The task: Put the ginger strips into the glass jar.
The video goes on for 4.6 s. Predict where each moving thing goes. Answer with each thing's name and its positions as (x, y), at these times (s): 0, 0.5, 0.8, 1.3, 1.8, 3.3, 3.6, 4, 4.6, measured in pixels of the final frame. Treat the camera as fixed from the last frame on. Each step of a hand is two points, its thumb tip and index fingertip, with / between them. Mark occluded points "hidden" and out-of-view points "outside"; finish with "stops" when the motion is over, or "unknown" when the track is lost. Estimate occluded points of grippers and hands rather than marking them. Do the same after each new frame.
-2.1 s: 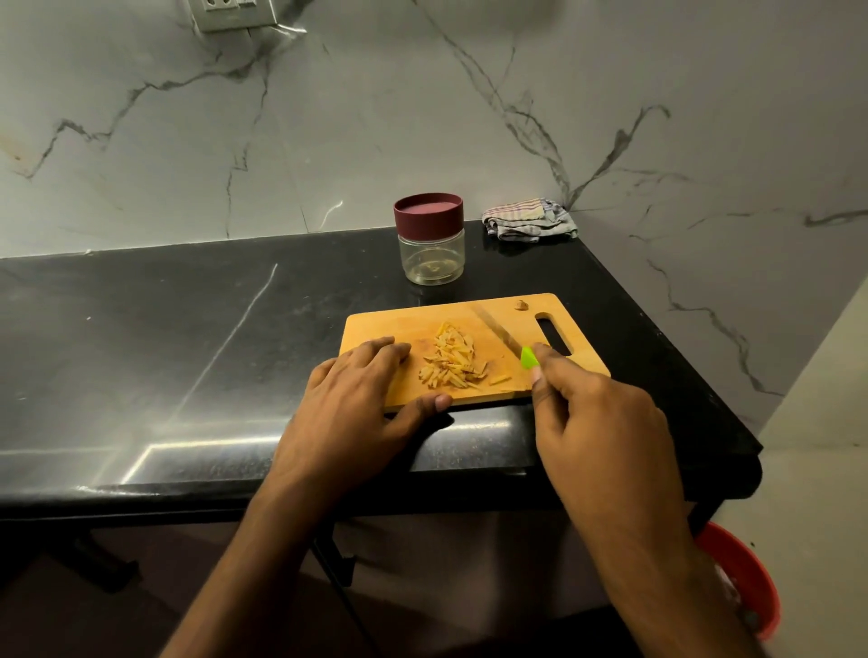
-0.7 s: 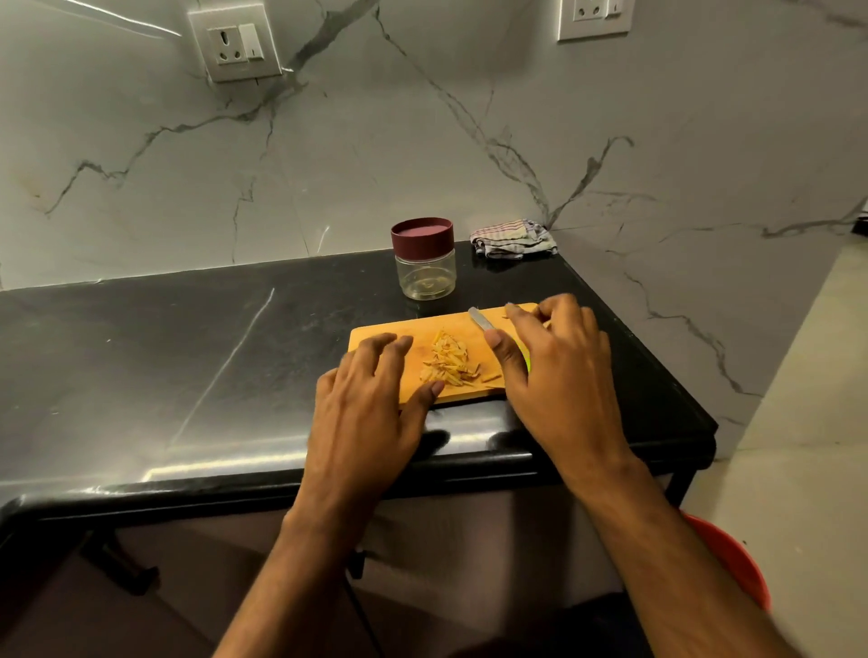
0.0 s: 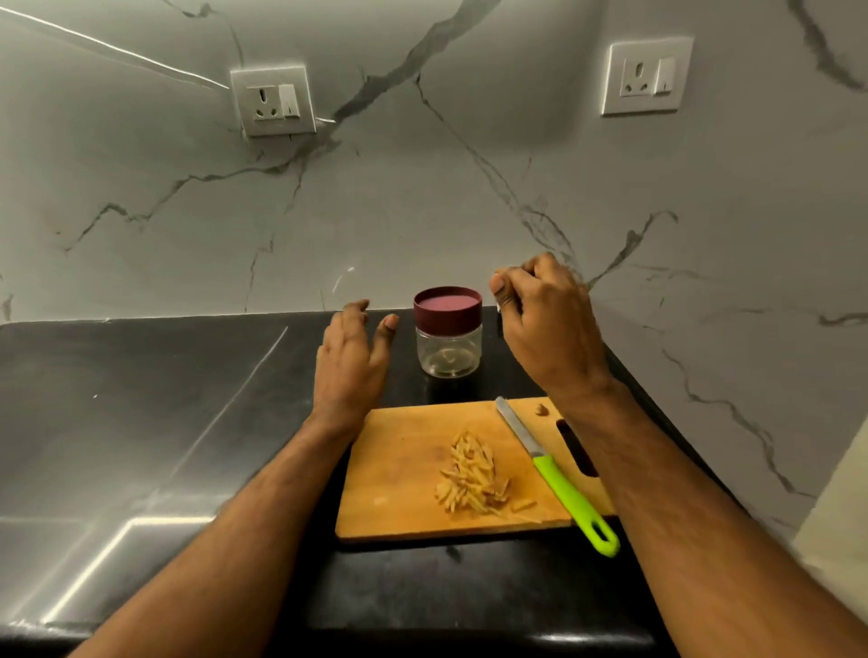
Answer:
clear glass jar: (449, 349) (449, 349) (440, 351) (420, 331) (415, 323) (403, 349) stops
maroon jar lid: (448, 308) (448, 308) (435, 310) (437, 307) (445, 327) (478, 363) (485, 368) stops
left hand: (394, 318)/(370, 303) (451, 329)/(405, 291) (457, 358)/(418, 301) (449, 355)/(409, 286) (448, 363)/(416, 280) (437, 359)/(372, 308) (422, 397)/(351, 344) (444, 468)/(394, 392) (453, 478)/(414, 419)
right hand: (497, 277)/(504, 286) (460, 310)/(454, 295) (450, 326)/(446, 307) (427, 334)/(451, 301) (438, 377)/(431, 286) (468, 350)/(469, 335) (526, 340)/(531, 349) (493, 438)/(486, 427) (551, 454)/(510, 429)

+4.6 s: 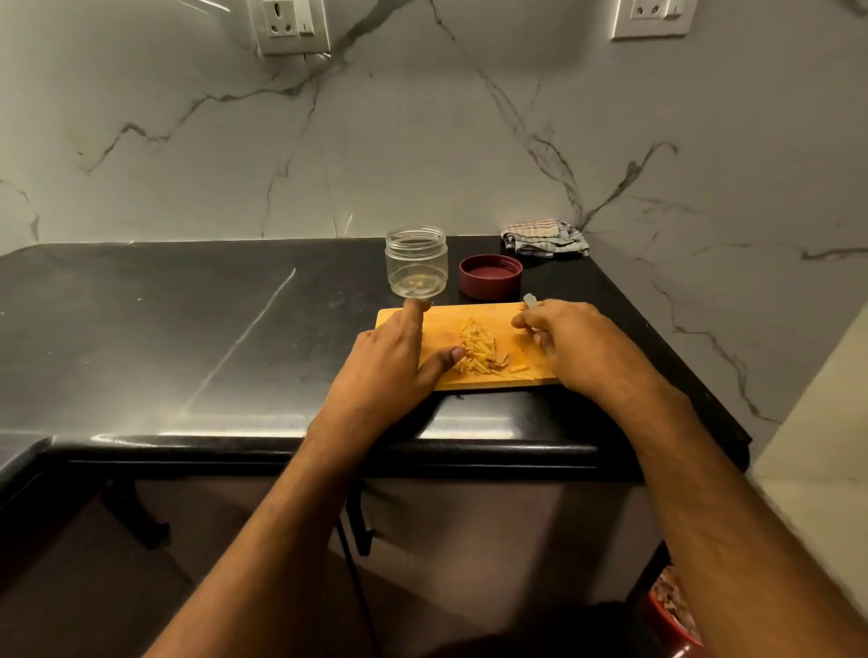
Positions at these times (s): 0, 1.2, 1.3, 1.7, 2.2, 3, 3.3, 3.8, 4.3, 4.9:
bunch of ginger strips: (480, 350) (480, 350) (480, 350) (463, 346) (472, 350) (465, 346) (463, 345) (463, 345) (473, 333) (463, 340)
left hand: (463, 346)/(430, 305) (453, 342)/(428, 313) (453, 341)/(428, 314) (451, 344)/(427, 318) (452, 344)/(429, 314) (449, 333)/(429, 308) (430, 309)/(424, 306) (420, 268)/(393, 256) (445, 270)/(386, 234) (444, 283)/(411, 229)
right hand: (544, 335)/(510, 317) (490, 325)/(482, 313) (499, 319)/(488, 298) (462, 388)/(451, 389) (490, 377)/(483, 357) (475, 336)/(476, 330) (488, 303)/(469, 290) (448, 336)/(437, 301) (443, 331)/(433, 320) (459, 336)/(434, 327)

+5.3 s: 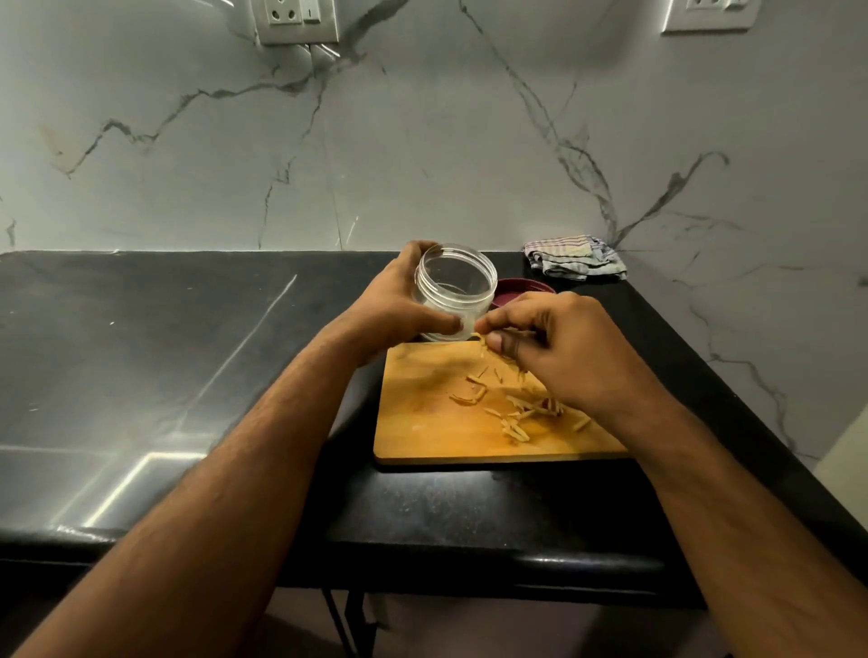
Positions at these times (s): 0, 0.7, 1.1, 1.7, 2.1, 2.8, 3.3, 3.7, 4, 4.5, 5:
clear glass jar: (453, 290) (465, 291) (467, 289) (466, 291) (460, 297) (444, 308) (438, 312) (439, 310) (441, 309) (461, 296) (478, 293)
bunch of ginger strips: (513, 366) (468, 314) (472, 316) (467, 316) (514, 408) (496, 409) (530, 405) (516, 391) (508, 400) (543, 343) (482, 320)
left hand: (459, 330)/(444, 253) (468, 336)/(467, 252) (472, 337)/(464, 248) (475, 336)/(452, 249) (482, 335)/(445, 257) (474, 321)/(419, 273) (475, 317)/(395, 265) (473, 317)/(393, 263) (472, 317)/(395, 263) (492, 336)/(443, 250) (498, 347)/(468, 246)
right hand: (489, 337)/(475, 321) (473, 259)/(460, 251) (492, 270)/(477, 260) (545, 325)/(531, 309) (537, 385)/(527, 384) (480, 410)/(462, 403) (544, 428)/(549, 390) (544, 364)/(532, 338) (489, 405)/(473, 388) (539, 338)/(522, 332) (506, 260)/(493, 254)

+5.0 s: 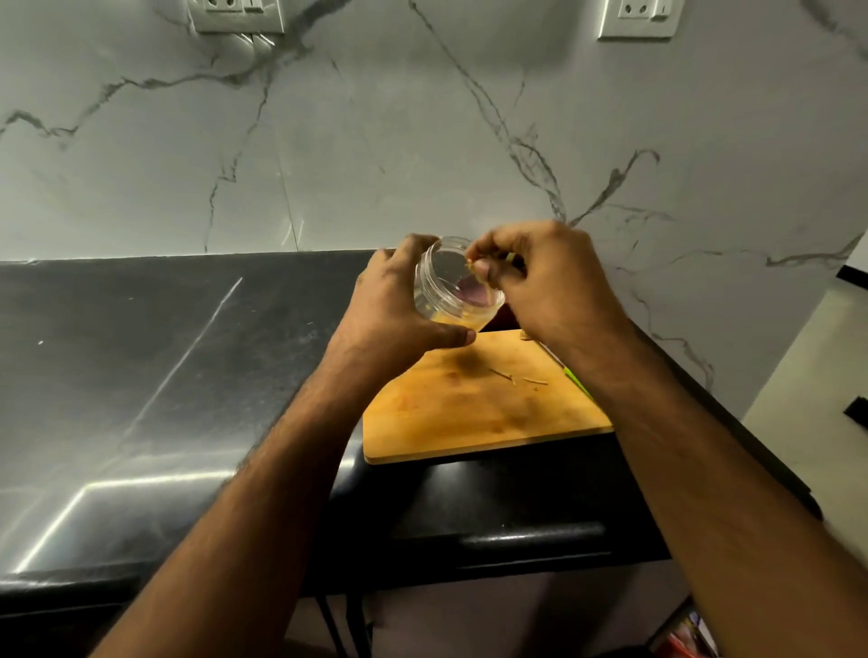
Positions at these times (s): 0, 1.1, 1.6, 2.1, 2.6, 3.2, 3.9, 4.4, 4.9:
clear glass jar: (456, 289) (443, 299) (447, 299) (449, 299) (454, 302) (421, 325) stops
bunch of ginger strips: (458, 315) (444, 329) (447, 330) (444, 329) (449, 333) (420, 354) stops
left hand: (477, 340)/(440, 243) (469, 340)/(423, 254) (470, 341)/(426, 252) (469, 340)/(430, 247) (473, 347)/(435, 249) (461, 358)/(388, 285) (457, 364)/(381, 293) (458, 365)/(380, 291) (462, 364)/(387, 286)
right hand: (482, 256)/(468, 250) (525, 352)/(494, 337) (540, 405)/(514, 415) (524, 311)/(513, 302) (510, 293)/(496, 288) (568, 392)/(525, 387) (528, 389)/(485, 384) (519, 410)/(500, 413) (500, 282)/(505, 268)

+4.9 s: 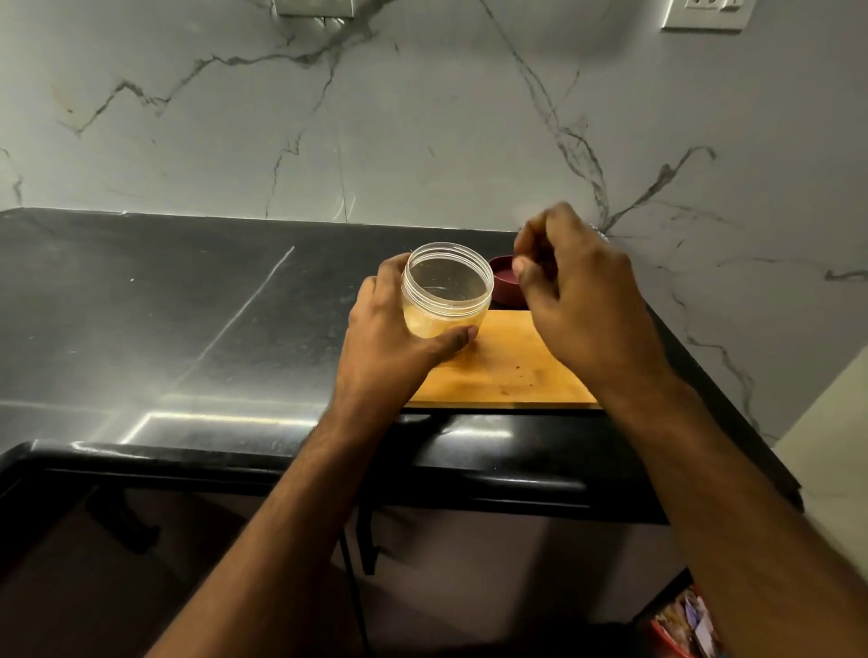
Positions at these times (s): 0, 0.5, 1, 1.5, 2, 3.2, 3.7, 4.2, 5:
clear glass jar: (445, 294) (422, 280) (415, 288) (444, 292) (448, 298) (452, 297) stops
bunch of ginger strips: (441, 323) (426, 311) (419, 317) (441, 320) stops
left hand: (478, 329)/(419, 254) (460, 309)/(394, 247) (456, 311)/(387, 255) (481, 323)/(416, 255) (483, 328)/(420, 255) (484, 335)/(426, 253) stops
right hand: (518, 257)/(523, 244) (537, 288)/(525, 277) (474, 345)/(454, 341) (570, 362)/(555, 356) (520, 356)/(517, 359) (538, 309)/(544, 309) (554, 305)/(540, 302) (508, 386)/(477, 381) (532, 338)/(509, 325)

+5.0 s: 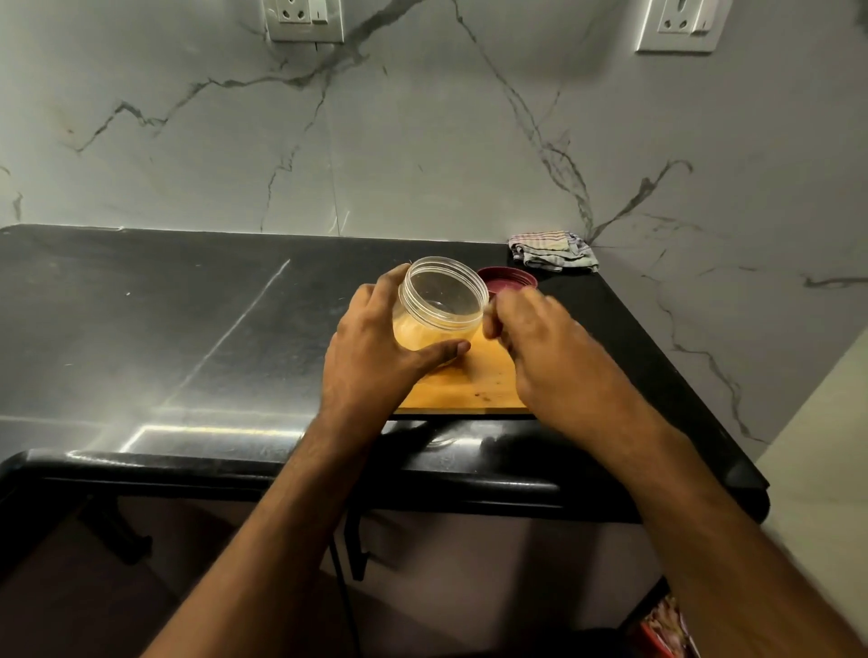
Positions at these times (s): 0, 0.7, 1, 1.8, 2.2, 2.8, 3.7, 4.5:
clear glass jar: (439, 307) (449, 308) (452, 309) (423, 263) (429, 261) (413, 254) (435, 271) (426, 256)
maroon jar lid: (507, 282) (507, 282) (507, 282) (507, 282) (477, 280) (493, 217) (464, 250) (451, 208)
bunch of ginger strips: (429, 334) (436, 335) (441, 336) (435, 287) (439, 282) (424, 276) (440, 288) (418, 268)
left hand: (469, 345)/(412, 263) (476, 345)/(420, 262) (480, 345)/(425, 263) (446, 275)/(404, 232) (446, 274)/(410, 231) (431, 267)/(392, 223) (455, 296)/(430, 213) (423, 222)/(427, 236)
right hand: (511, 346)/(487, 334) (546, 324)/(540, 315) (531, 333)/(530, 322) (487, 298)/(496, 271) (477, 307)/(492, 277) (525, 184)/(517, 204) (493, 225)/(506, 215) (452, 214)/(455, 198)

